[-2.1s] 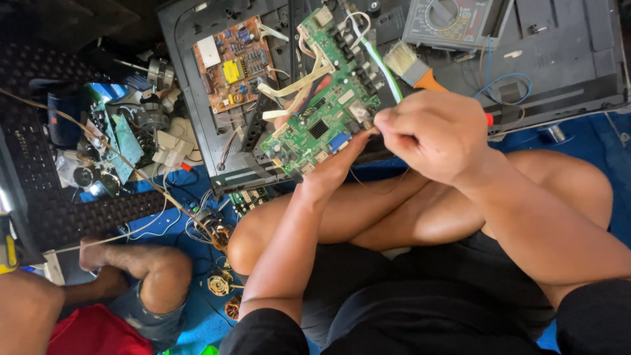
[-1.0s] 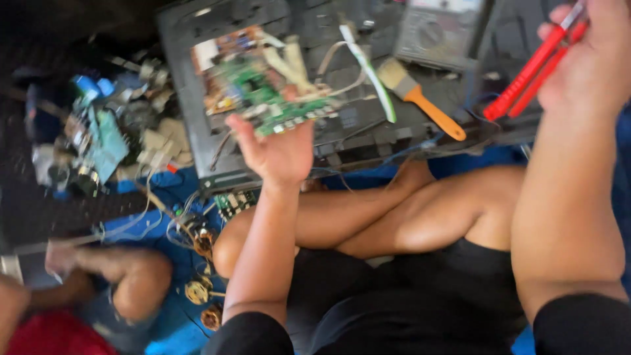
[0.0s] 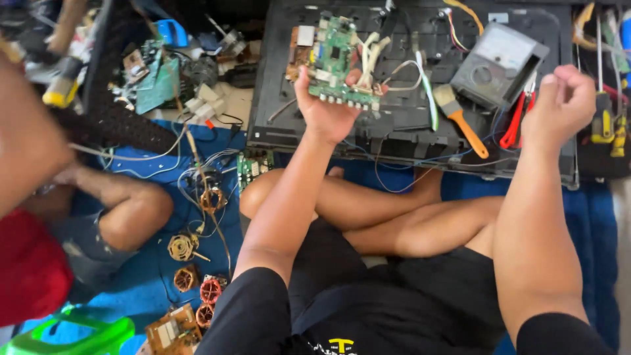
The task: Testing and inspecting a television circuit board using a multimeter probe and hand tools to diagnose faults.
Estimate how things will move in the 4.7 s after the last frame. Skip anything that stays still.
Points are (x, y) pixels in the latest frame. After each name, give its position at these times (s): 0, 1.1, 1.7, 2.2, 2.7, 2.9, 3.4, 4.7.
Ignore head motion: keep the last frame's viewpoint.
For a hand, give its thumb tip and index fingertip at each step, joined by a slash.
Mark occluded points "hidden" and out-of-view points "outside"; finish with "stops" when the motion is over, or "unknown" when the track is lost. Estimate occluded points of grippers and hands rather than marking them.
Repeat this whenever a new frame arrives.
green TV circuit board: (338, 64) (336, 99) (336, 104) (343, 43) (350, 72) (355, 82) (346, 86) (341, 84)
green and white toothbrush: (427, 89) (427, 89) (483, 83) (466, 119) (402, 112) (380, 113) (386, 108) (398, 105)
left hand: (303, 68)/(349, 47) (309, 97)/(342, 88) (315, 101)/(334, 92) (293, 48)/(335, 31) (309, 63)/(355, 51) (300, 81)/(356, 59) (298, 88)/(336, 64) (304, 93)/(330, 65)
right hand: (549, 83)/(555, 75) (440, 110)/(448, 104) (459, 124)/(454, 111) (449, 164)/(433, 157) (404, 145)/(399, 124) (384, 146)/(378, 125) (383, 146)/(380, 132) (390, 145)/(388, 134)

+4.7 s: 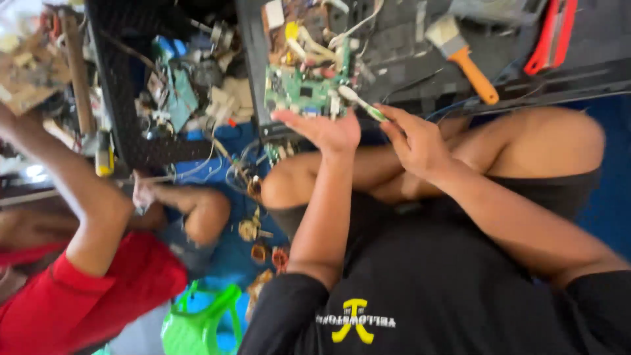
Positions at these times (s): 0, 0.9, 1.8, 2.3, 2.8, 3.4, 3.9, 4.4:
green TV circuit board: (308, 91) (315, 96) (335, 114) (337, 119) (412, 108) (443, 105) (418, 107) (413, 101)
green and white toothbrush: (369, 108) (388, 103) (520, 41) (505, 50) stops
left hand: (269, 118)/(291, 71) (270, 125)/(296, 76) (280, 124)/(318, 93) (291, 131)/(328, 94) (428, 158)/(388, 94) (331, 86)/(367, 76) (331, 84)/(334, 64) (345, 148)/(357, 145)
right hand: (385, 136)/(381, 124) (396, 129)/(391, 113) (513, 80)/(520, 61) (419, 166)/(420, 146) (406, 158)/(414, 129) (454, 136)/(450, 106) (425, 135)/(416, 110) (426, 125)/(420, 106)

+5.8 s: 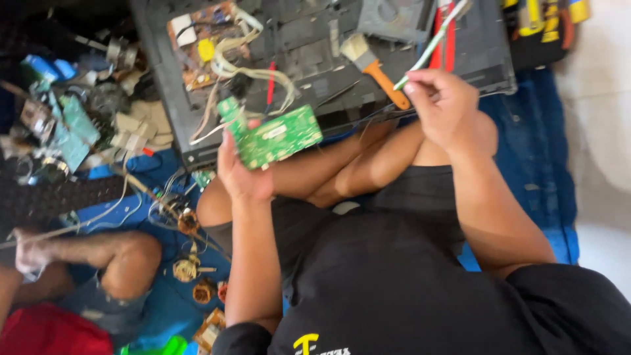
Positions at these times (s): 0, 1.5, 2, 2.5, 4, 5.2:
green TV circuit board: (273, 136) (264, 138) (241, 136) (227, 139) (285, 135) (273, 158)
red utility knife: (444, 41) (480, 55) outside hidden (340, 117) (349, 149)
green and white toothbrush: (431, 47) (419, 91) stops
left hand: (225, 137)/(239, 120) (246, 160)/(231, 124) (221, 155)/(203, 117) (260, 156)/(224, 127) (228, 172)/(217, 156) (275, 204)/(256, 157)
right hand: (410, 89)/(413, 78) (496, 71)/(496, 40) (527, 40)/(538, 28) unknown

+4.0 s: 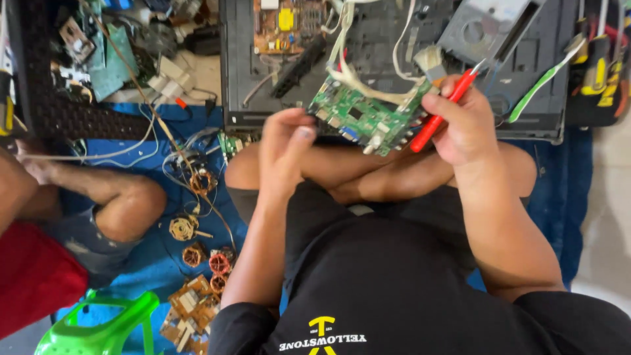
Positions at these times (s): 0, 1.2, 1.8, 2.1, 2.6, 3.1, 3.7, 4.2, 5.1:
green TV circuit board: (370, 113) (363, 131) (320, 118) (344, 131) (342, 143) (353, 141) (350, 134) (347, 130) (335, 133)
red utility knife: (444, 108) (449, 141) (459, 154) (439, 170) (475, 140) (492, 140) (501, 138) (499, 146) (494, 141)
left hand: (307, 133)/(300, 115) (352, 176)/(348, 125) (332, 172)/(309, 113) (360, 181)/(340, 128) (362, 182)/(347, 116) (370, 181)/(346, 113) (369, 173)/(342, 109) stops
right hand: (421, 101)/(445, 97) (429, 127)/(444, 124) (466, 139)/(452, 125) (414, 170)/(414, 162) (393, 159)/(396, 156) (398, 160)/(399, 159) (402, 154)/(405, 152) (402, 156)/(404, 153) (395, 158)/(398, 150)

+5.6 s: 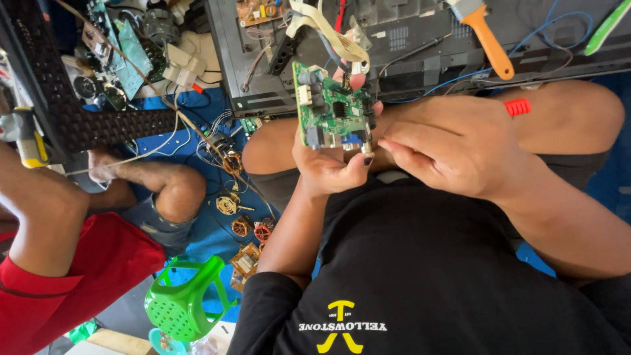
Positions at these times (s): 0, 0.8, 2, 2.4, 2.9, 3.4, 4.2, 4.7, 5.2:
green TV circuit board: (335, 108) (345, 102) (346, 77) (339, 71) (339, 70) (342, 66) (338, 69) (331, 66) (328, 66)
red utility knife: (515, 107) (516, 105) (531, 95) (528, 101) (529, 102) stops
left hand: (366, 155)/(322, 78) (372, 150)/(349, 86) (374, 141)/(348, 83) (378, 136)/(338, 71) (379, 132)/(332, 63) (376, 131)/(336, 63) (375, 127)/(326, 57) (374, 125)/(320, 55) (370, 123)/(314, 52)
right hand: (390, 132)/(391, 132) (394, 134)/(389, 131) (398, 124)/(398, 121) (393, 120)/(396, 118) (394, 116)/(391, 117) (395, 116)/(392, 116) (390, 114)/(388, 116) stops

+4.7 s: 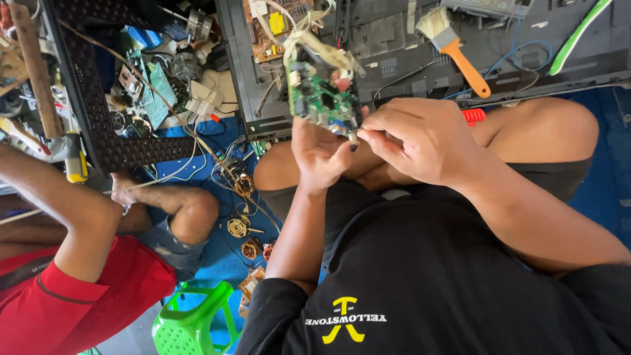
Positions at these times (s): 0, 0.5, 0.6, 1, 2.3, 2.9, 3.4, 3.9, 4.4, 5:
green TV circuit board: (323, 99) (322, 99) (324, 94) (324, 92) (305, 105) (309, 105) (310, 105) (313, 102) (316, 101) (318, 100)
red utility knife: (473, 116) (473, 119) (472, 114) (471, 113) (453, 120) (458, 120) (461, 119) (467, 114) stops
left hand: (360, 145)/(315, 91) (357, 144)/(310, 88) (358, 143)/(313, 89) (358, 140)/(316, 88) (346, 141)/(281, 90) (353, 142)/(294, 90) (355, 142)/(297, 90) (356, 140)/(292, 83) (359, 146)/(298, 81) (356, 137)/(293, 75)

